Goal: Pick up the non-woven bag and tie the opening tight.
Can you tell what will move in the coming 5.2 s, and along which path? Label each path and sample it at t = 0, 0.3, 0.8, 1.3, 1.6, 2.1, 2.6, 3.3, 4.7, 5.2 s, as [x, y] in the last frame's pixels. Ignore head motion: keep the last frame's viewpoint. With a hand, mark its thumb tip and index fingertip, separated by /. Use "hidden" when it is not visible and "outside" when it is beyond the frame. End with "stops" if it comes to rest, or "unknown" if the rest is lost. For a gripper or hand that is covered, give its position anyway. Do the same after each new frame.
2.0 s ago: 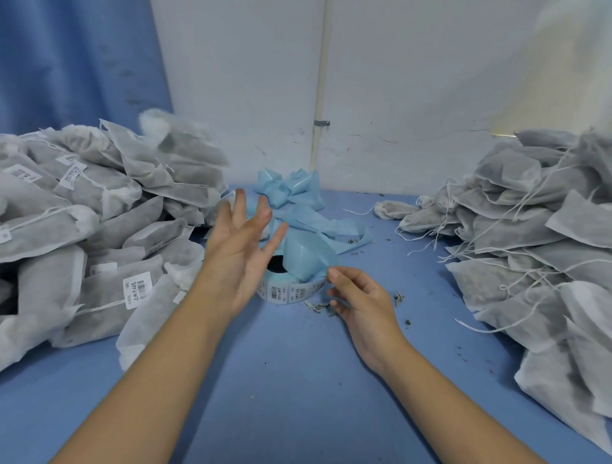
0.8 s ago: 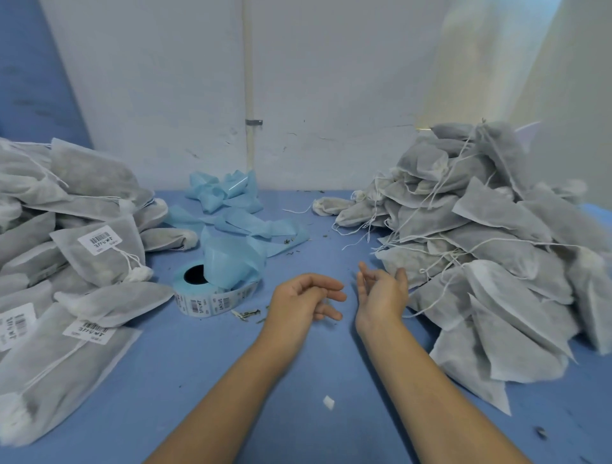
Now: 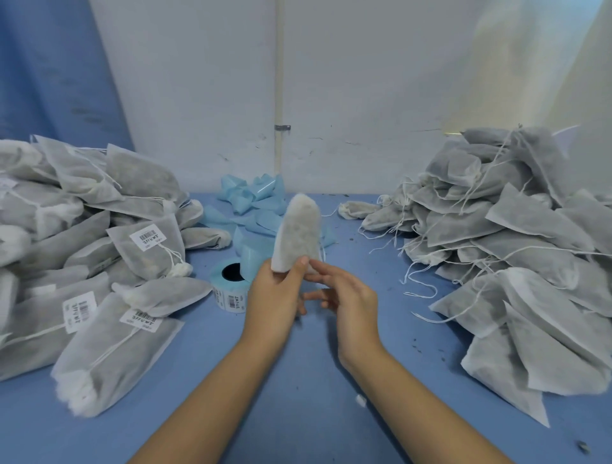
white non-woven drawstring bag: [297, 234] [301, 257] [344, 257] [327, 261] [323, 262] [316, 257] [319, 262] [331, 261] [319, 268] [332, 265]
roll of barcode labels on blue backing: [235, 286] [235, 286] [254, 281] [254, 263] [248, 262] [238, 268] stops
left hand: [302, 254]/[301, 267] [289, 269]/[290, 286] [246, 297]/[234, 275] [258, 268]/[254, 251] [255, 267]/[260, 259] [293, 282]/[294, 293] [291, 294]/[307, 278] [292, 290]/[299, 287] [308, 292]/[311, 291] [307, 294]/[309, 301]
right hand: [325, 278]/[308, 263] [329, 290]/[323, 239] [330, 273]/[333, 277] [324, 264]/[314, 268] [328, 258]/[311, 264] [320, 272]/[312, 272] [297, 286]/[292, 290] [320, 274]/[312, 272] [316, 277]/[307, 265] [314, 277]/[310, 269]

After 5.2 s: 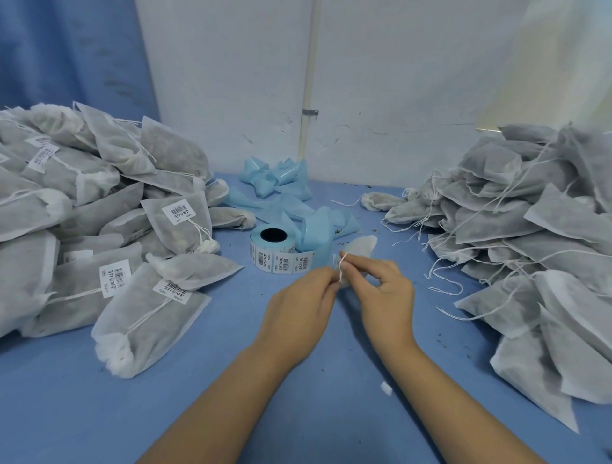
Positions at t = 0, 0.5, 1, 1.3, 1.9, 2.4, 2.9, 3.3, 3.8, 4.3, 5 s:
white non-woven drawstring bag: [356, 255] [354, 260] [356, 264] [354, 263] [336, 268] [337, 272] [315, 254] [307, 258] [307, 257] [281, 262] [291, 286]
left hand: [335, 279]/[336, 287] [317, 266]/[322, 269] [318, 263]/[325, 268] [321, 265]/[329, 270] [324, 267]/[330, 269] [312, 290]/[330, 270] [286, 243]/[284, 222] [274, 252]/[282, 222] [304, 250]/[269, 216] [283, 257]/[277, 241] [282, 282]/[309, 251]
right hand: [343, 264]/[340, 254] [324, 278]/[320, 278] [326, 270]/[330, 275] [335, 263]/[331, 266] [355, 255]/[357, 261] [361, 261]/[353, 264] [332, 263]/[342, 264] [324, 269]/[332, 270] [319, 271]/[327, 275] [325, 279]/[326, 262] [332, 261]/[323, 257]

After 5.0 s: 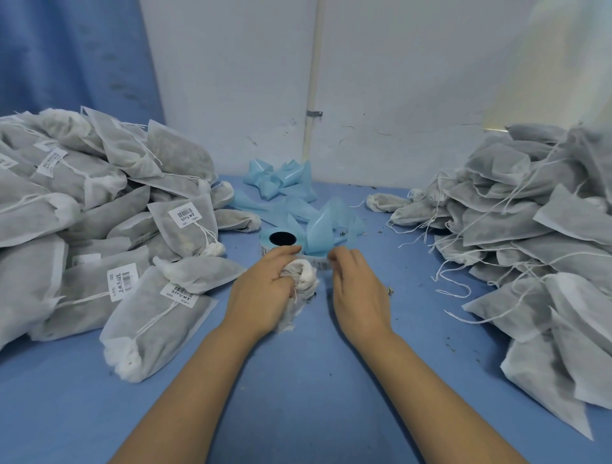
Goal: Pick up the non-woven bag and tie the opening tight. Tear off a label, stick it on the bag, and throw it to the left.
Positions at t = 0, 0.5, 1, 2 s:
white non-woven drawstring bag: [297, 289] [301, 293] [299, 291] [286, 268]
left hand: [289, 285]/[315, 254] [295, 297]/[316, 275] [293, 294]/[313, 266] [291, 261]/[288, 238]
right hand: [339, 263]/[330, 260] [321, 274]/[318, 242] [356, 256]/[351, 249] [293, 280]/[304, 239]

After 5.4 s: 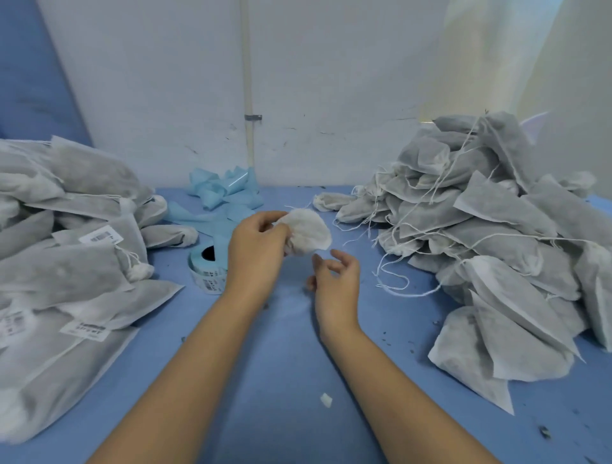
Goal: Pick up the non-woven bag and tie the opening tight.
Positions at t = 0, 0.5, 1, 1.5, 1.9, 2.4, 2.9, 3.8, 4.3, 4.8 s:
white non-woven drawstring bag: [304, 232] [315, 241] [305, 254] [279, 252] [266, 249] [283, 245] [284, 243] [274, 261] [280, 280] [276, 272]
left hand: [284, 229]/[295, 216] [265, 250]/[271, 237] [285, 272]/[283, 291] [279, 274]/[286, 290] [269, 282]/[279, 271] [274, 295]/[296, 268] [264, 279]/[268, 285] [270, 271]/[278, 280] [268, 271]/[275, 283] [258, 266]/[263, 274]
right hand: [315, 255]/[329, 246] [304, 254]/[308, 254] [315, 254]/[303, 264] [296, 272]/[290, 280] [275, 279]/[270, 291] [286, 276]/[281, 277] [297, 265]/[291, 268] [287, 274]/[276, 253] [283, 267]/[280, 258] [269, 278]/[263, 275]

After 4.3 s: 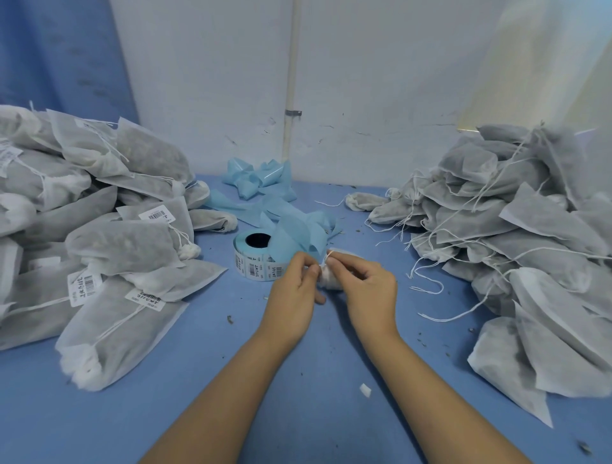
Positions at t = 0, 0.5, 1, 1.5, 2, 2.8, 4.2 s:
white non-woven drawstring bag: [333, 271] [330, 262] [335, 253] [336, 254] [329, 256] [319, 259] [310, 245]
left hand: [312, 263]/[319, 274] [304, 256]/[308, 264] [313, 259]/[320, 263] [319, 262]/[325, 267] [320, 265]/[325, 268] [305, 260]/[309, 263] [276, 246]/[273, 221]
right hand: [327, 260]/[328, 251] [313, 269]/[308, 266] [317, 271]/[321, 271] [332, 258]/[333, 263] [340, 252]/[341, 254] [336, 261]/[340, 267] [324, 259]/[326, 262]

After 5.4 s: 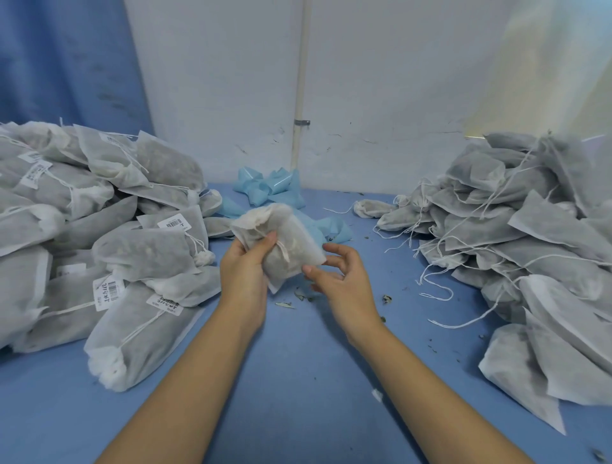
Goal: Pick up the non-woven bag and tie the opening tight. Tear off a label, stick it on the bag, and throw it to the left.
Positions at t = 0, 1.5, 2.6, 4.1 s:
white non-woven drawstring bag: [279, 243] [290, 297] [280, 271] [238, 201]
left hand: [276, 237]/[272, 224] [280, 289]/[309, 276] [282, 263]/[277, 233] [251, 220]/[257, 237]
right hand: [305, 267]/[322, 246] [308, 274]/[304, 259] [300, 272]/[308, 245] [314, 250]/[308, 260]

